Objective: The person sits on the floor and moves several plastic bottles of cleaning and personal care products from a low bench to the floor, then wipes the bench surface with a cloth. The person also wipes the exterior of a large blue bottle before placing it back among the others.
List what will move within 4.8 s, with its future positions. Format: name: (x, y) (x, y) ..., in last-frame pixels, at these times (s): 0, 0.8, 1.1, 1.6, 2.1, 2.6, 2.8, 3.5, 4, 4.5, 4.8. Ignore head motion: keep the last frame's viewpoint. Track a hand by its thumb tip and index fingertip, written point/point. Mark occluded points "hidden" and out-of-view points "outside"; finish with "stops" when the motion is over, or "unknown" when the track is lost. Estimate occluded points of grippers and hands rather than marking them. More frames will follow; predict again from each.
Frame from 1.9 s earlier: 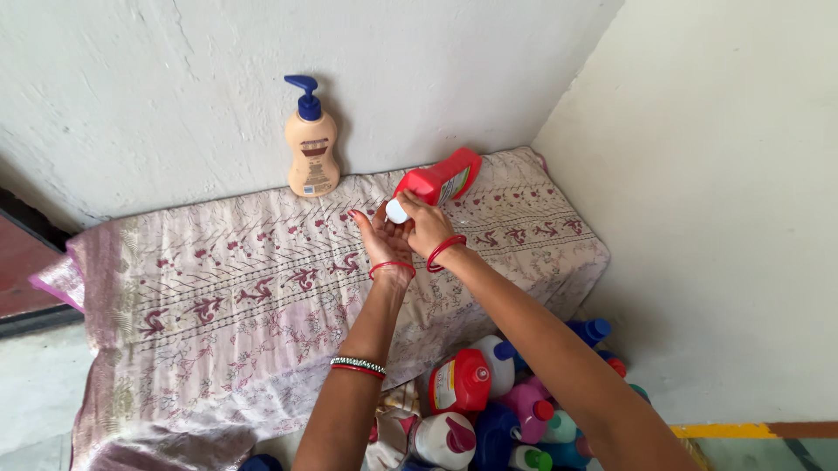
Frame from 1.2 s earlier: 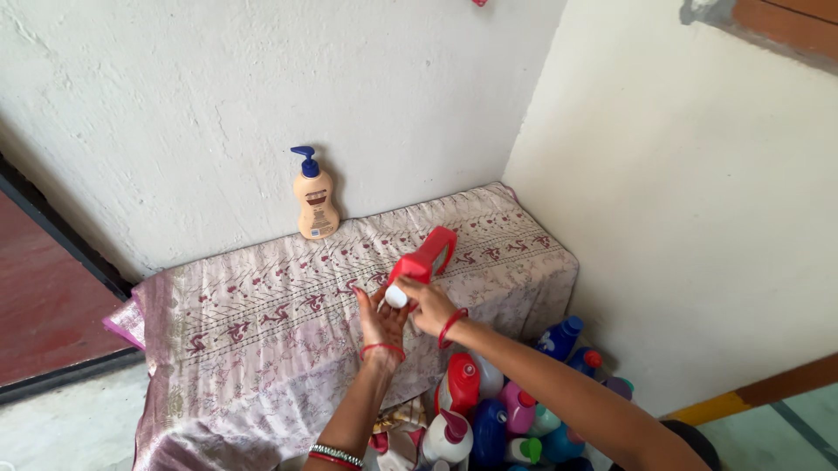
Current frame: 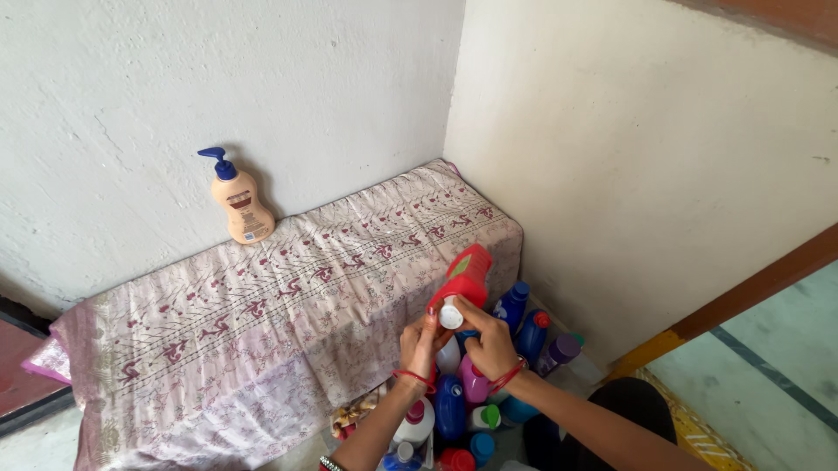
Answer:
red bottle with white cap: (465, 281) (473, 295) (466, 286) (468, 290) (471, 287) (475, 290) (473, 290) (477, 286) (481, 304) stops
left hand: (428, 309)/(443, 302) (450, 301)/(464, 316) (447, 291)/(454, 291) (450, 290)/(462, 290) (458, 289)/(476, 294) (462, 292)/(486, 301) (463, 291)/(491, 303) (458, 280)/(487, 289) (439, 285)/(455, 295) (372, 293)/(390, 294) (284, 297)/(310, 295)
right hand: (475, 340)/(458, 296) (483, 318)/(469, 291) (466, 306)/(467, 287) (460, 298)/(461, 293) (469, 302)/(469, 299) (470, 305)/(477, 298) (466, 307)/(477, 298) (474, 306)/(471, 303) (455, 317)/(442, 304) (390, 323)/(379, 292) (328, 322)/(317, 288)

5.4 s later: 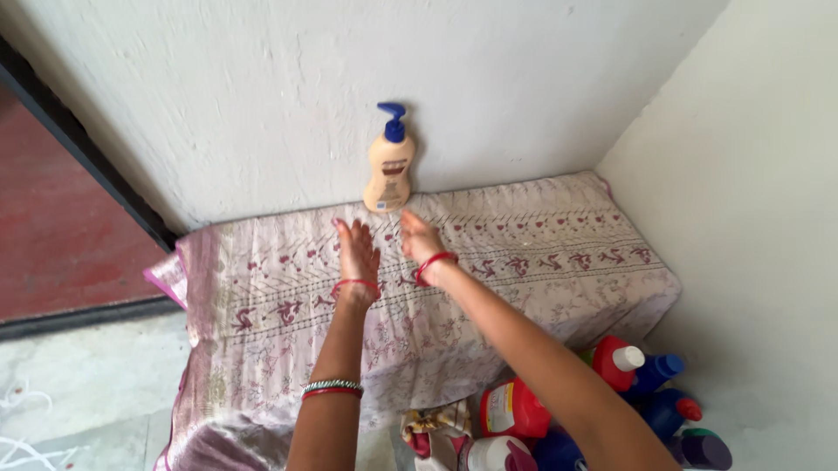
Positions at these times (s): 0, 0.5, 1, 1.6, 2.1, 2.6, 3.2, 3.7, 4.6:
beige lotion bottle with blue pump: (390, 167) (387, 166) (393, 177) (448, 185) (523, 277) (454, 391) (450, 469) outside outside
left hand: (334, 224)/(357, 220) (375, 178)/(385, 167) (373, 176)/(386, 167) (422, 190)/(458, 179) (501, 283)/(503, 251) (431, 404)/(434, 388) (427, 462)/(428, 450) outside outside
right hand: (409, 245)/(405, 209) (424, 182)/(434, 143) (418, 196)/(405, 157) (475, 222)/(461, 181) (544, 325)/(533, 271) (481, 438)/(467, 388) outside/(454, 457) outside outside

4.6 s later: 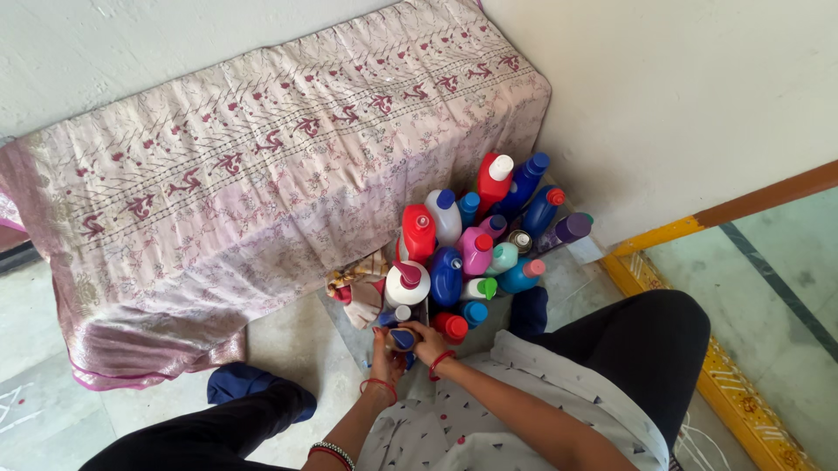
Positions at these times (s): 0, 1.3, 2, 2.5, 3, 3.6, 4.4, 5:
white, red and yellow rag: (357, 290) (354, 293) (342, 309) (312, 275) (242, 203) (254, 180) (203, 211) (222, 220)
left hand: (374, 327)/(392, 322) (299, 309)/(320, 312) (327, 305)/(319, 304) (324, 274)/(321, 262) (245, 219)/(230, 193) (276, 220)/(250, 184) (205, 255)/(207, 242) (221, 271)/(153, 252)
right hand: (410, 344)/(400, 326) (356, 322)/(351, 321) (351, 296)/(349, 298) (313, 277)/(303, 259) (249, 238)/(255, 176) (279, 220)/(250, 180) (213, 245)/(192, 219) (229, 224)/(224, 212)

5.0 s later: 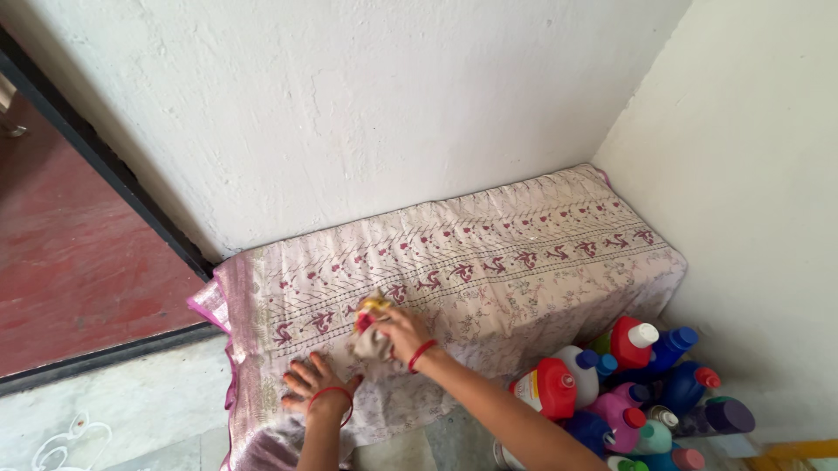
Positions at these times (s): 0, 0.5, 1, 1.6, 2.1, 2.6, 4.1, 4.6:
white, red and yellow rag: (373, 330) (400, 313) (506, 281) (444, 265) (314, 319) (385, 230) (392, 260) (376, 302)
left hand: (364, 376)/(313, 350) (425, 379)/(378, 339) (424, 373)/(385, 332) (426, 364)/(387, 329) (427, 375)/(382, 340) (400, 366)/(355, 333) (382, 355)/(332, 328) (415, 367)/(351, 332)
right hand: (380, 334)/(375, 322) (418, 331)/(403, 312) (507, 300)/(506, 280) (439, 289)/(440, 265) (308, 349)/(295, 339) (382, 251)/(386, 221) (410, 275)/(396, 266) (401, 320)/(382, 313)

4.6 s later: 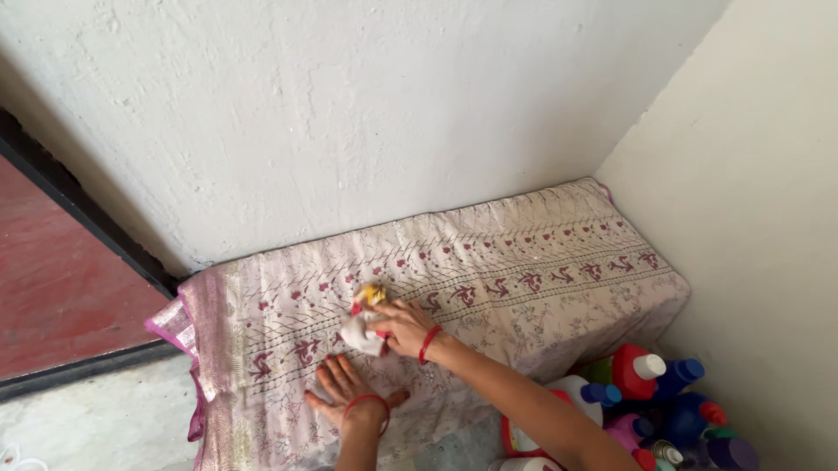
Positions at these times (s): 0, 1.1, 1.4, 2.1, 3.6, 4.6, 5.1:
white, red and yellow rag: (365, 321) (452, 331) (493, 345) (440, 245) (495, 320) (461, 215) (475, 244)
left hand: (408, 398)/(338, 357) (473, 374)/(452, 356) (489, 362)/(467, 319) (500, 430)/(466, 345) (493, 343)/(489, 305) (460, 245)/(457, 222) (476, 272)/(470, 252)
right hand: (392, 342)/(371, 333) (483, 351)/(459, 341) (520, 346)/(496, 342) (440, 270)/(427, 238) (510, 344)/(492, 323) (483, 236)/(463, 219) (504, 266)/(477, 245)

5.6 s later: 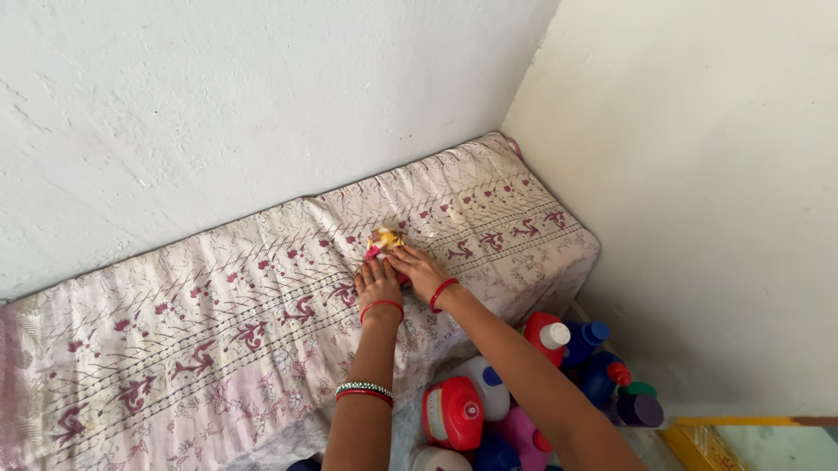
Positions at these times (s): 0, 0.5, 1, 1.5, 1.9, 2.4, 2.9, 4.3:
white, red and yellow rag: (385, 247) (399, 280) (409, 305) (445, 258) (442, 268) (496, 246) (512, 239) (498, 229)
left hand: (390, 280)/(383, 256) (402, 316)/(394, 291) (410, 343)/(403, 316) (463, 342)/(420, 294) (465, 365)/(424, 306) (488, 339)/(462, 289) (501, 340)/(458, 296) (501, 328)/(468, 285)
right hand: (417, 273)/(389, 253) (424, 307)/(402, 288) (432, 339)/(415, 317) (457, 285)/(463, 250) (442, 288)/(426, 275) (496, 269)/(487, 251) (515, 270)/(503, 255) (494, 249)/(477, 236)

